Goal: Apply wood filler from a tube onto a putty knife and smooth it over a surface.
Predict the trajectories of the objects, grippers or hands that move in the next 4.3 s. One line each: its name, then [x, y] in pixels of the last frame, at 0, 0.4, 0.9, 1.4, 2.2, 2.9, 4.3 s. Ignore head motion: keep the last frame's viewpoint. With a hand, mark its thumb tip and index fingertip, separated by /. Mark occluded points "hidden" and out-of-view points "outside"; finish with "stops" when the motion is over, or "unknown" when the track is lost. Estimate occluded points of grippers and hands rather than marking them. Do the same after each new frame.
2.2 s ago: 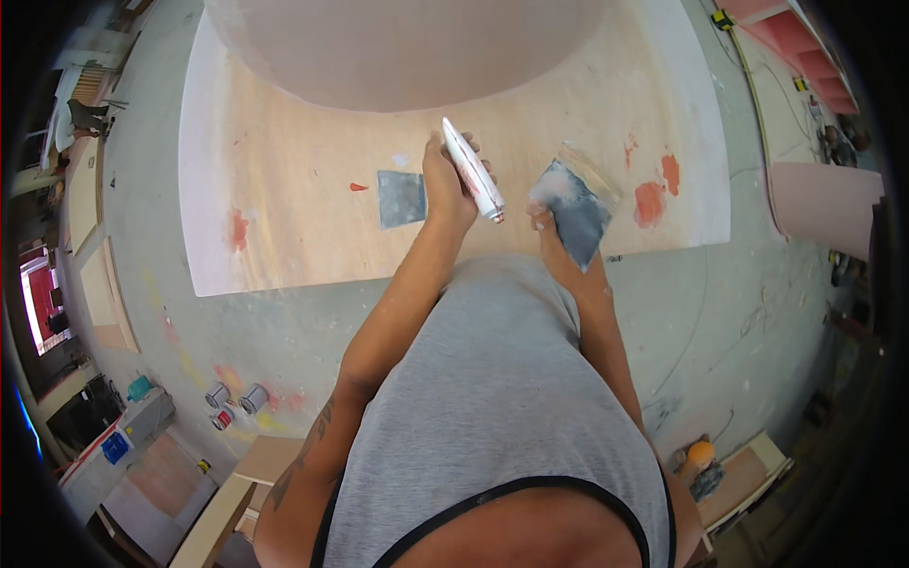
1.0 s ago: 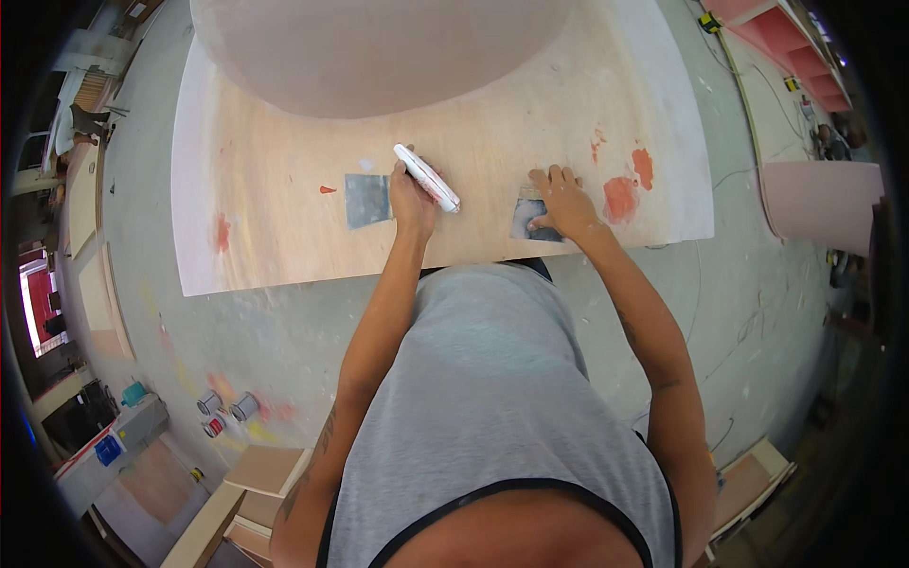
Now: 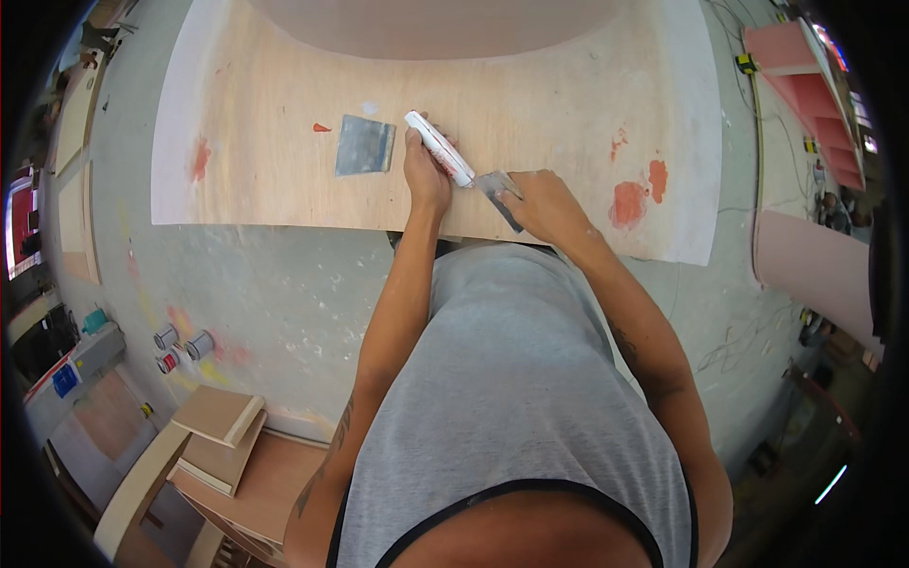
dark metal putty knife with wooden grip: [500, 196] [501, 197] [491, 181] [492, 186] [493, 189] [495, 196] [538, 203]
left hand: [411, 130]/[428, 114] [412, 130]/[429, 113] [412, 130]/[428, 112] [417, 132]/[429, 111] [420, 133]/[433, 113] [417, 134]/[430, 113] [432, 140]/[443, 131]
right hand: [501, 193]/[514, 196] [502, 193]/[512, 196] [499, 190]/[506, 192] [498, 187]/[509, 188] [503, 188]/[505, 189] [500, 193]/[502, 197] [541, 204]/[534, 189]

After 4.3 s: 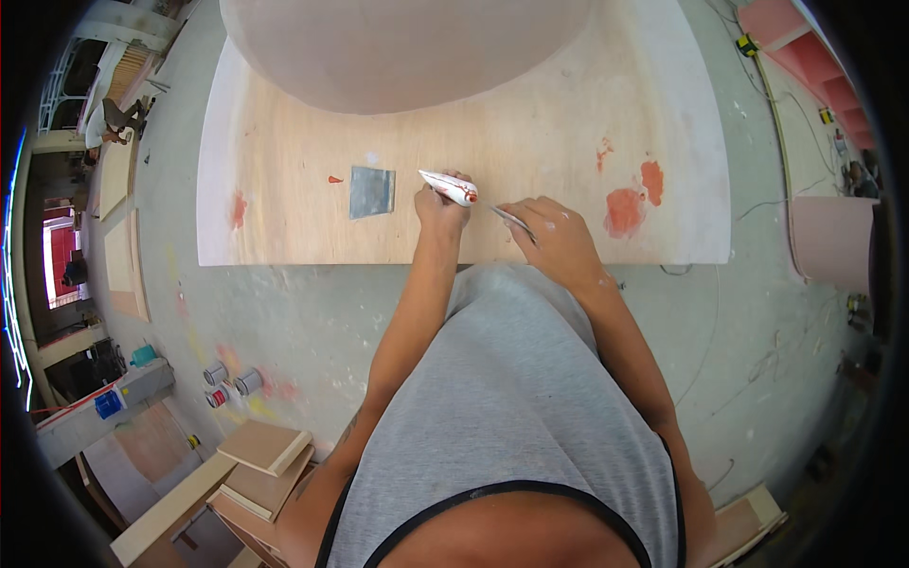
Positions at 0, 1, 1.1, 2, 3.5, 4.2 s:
white and red filler tube: [450, 187] [466, 185] [466, 186] [475, 189] [483, 184] [481, 176]
dark metal putty knife with wooden grip: [514, 222] [527, 208] [526, 210] [523, 217] stops
left hand: [431, 179]/[439, 170] [434, 177]/[457, 169] [434, 177]/[457, 169] [439, 175]/[468, 174] [446, 167]/[480, 170] [445, 161]/[479, 162]
right hand: [514, 221]/[507, 209] [531, 213]/[524, 201] [532, 214]/[525, 202] [531, 229]/[522, 211] stops

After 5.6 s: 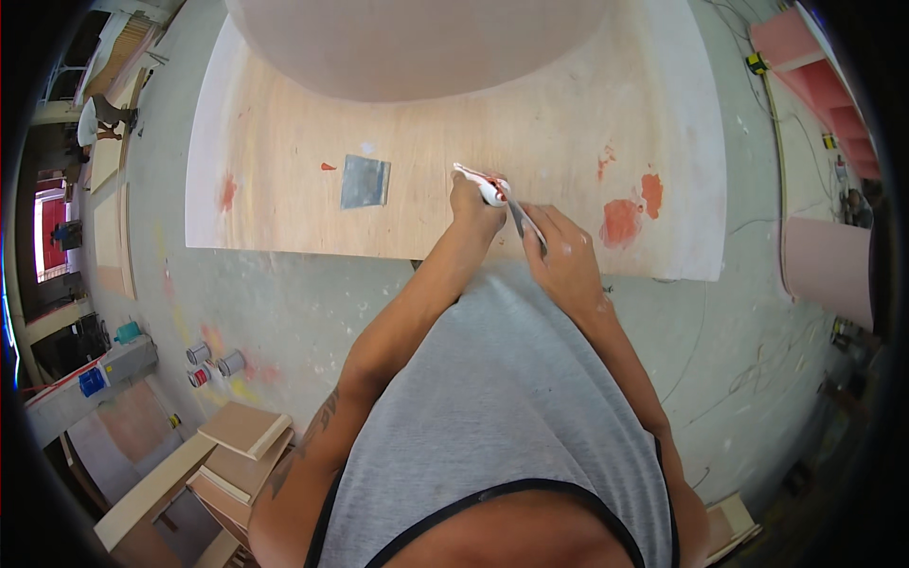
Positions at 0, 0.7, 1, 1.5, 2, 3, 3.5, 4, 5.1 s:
white and red filler tube: [483, 185] [482, 173] [479, 170] [496, 172] [498, 170] [489, 177] [485, 170] [492, 173] [508, 169]
dark metal putty knife with wooden grip: [524, 220] [527, 214] [522, 206] [530, 213] [542, 225] [527, 207] [531, 216] [533, 213] [552, 203]
left hand: [448, 168]/[474, 164] [454, 158]/[480, 160] [452, 155]/[477, 159] [457, 160]/[491, 163] [458, 156]/[495, 162] [456, 159]/[484, 162] [450, 150]/[485, 161] [459, 154]/[491, 162] [467, 157]/[497, 169]
right hand: [531, 231]/[523, 207] [535, 223]/[528, 204] [531, 219]/[525, 202] [537, 214]/[538, 201] [542, 223]/[546, 211] [530, 216]/[528, 200] [535, 225]/[533, 213] [535, 223]/[533, 202] [552, 209]/[549, 181]

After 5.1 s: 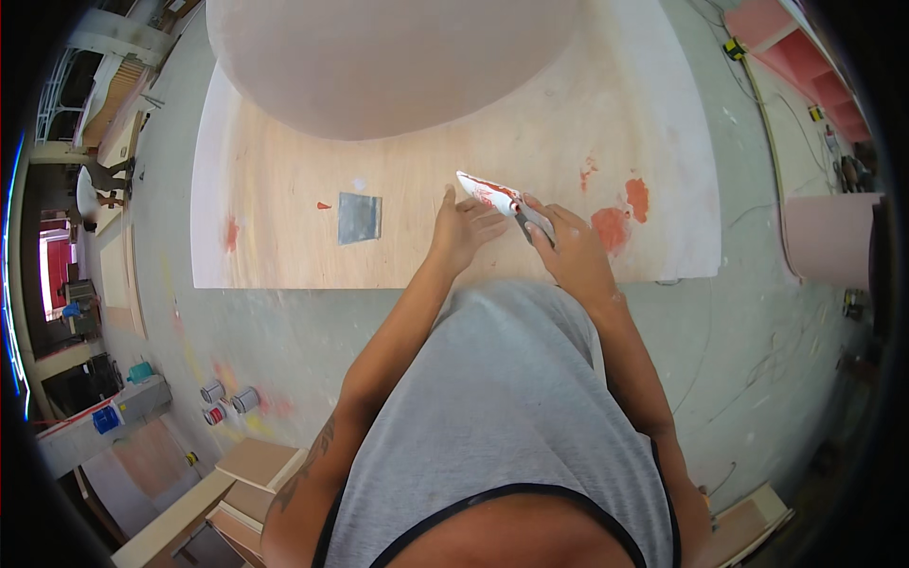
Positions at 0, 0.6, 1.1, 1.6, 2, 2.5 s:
white and red filler tube: [489, 193] [491, 217] [496, 215] [493, 189] [494, 196] [496, 198]
dark metal putty knife with wooden grip: [534, 222] [539, 232] [559, 230] [567, 216] [569, 231] [561, 238]
left hand: [452, 186]/[484, 194] [498, 241]/[494, 211] [489, 237]/[487, 204] [446, 191]/[463, 183] stops
right hand: [534, 227]/[528, 200] [538, 228]/[533, 205] [559, 232]/[556, 211] [569, 217]/[565, 202] [573, 228]/[573, 225] [564, 238]/[565, 234]

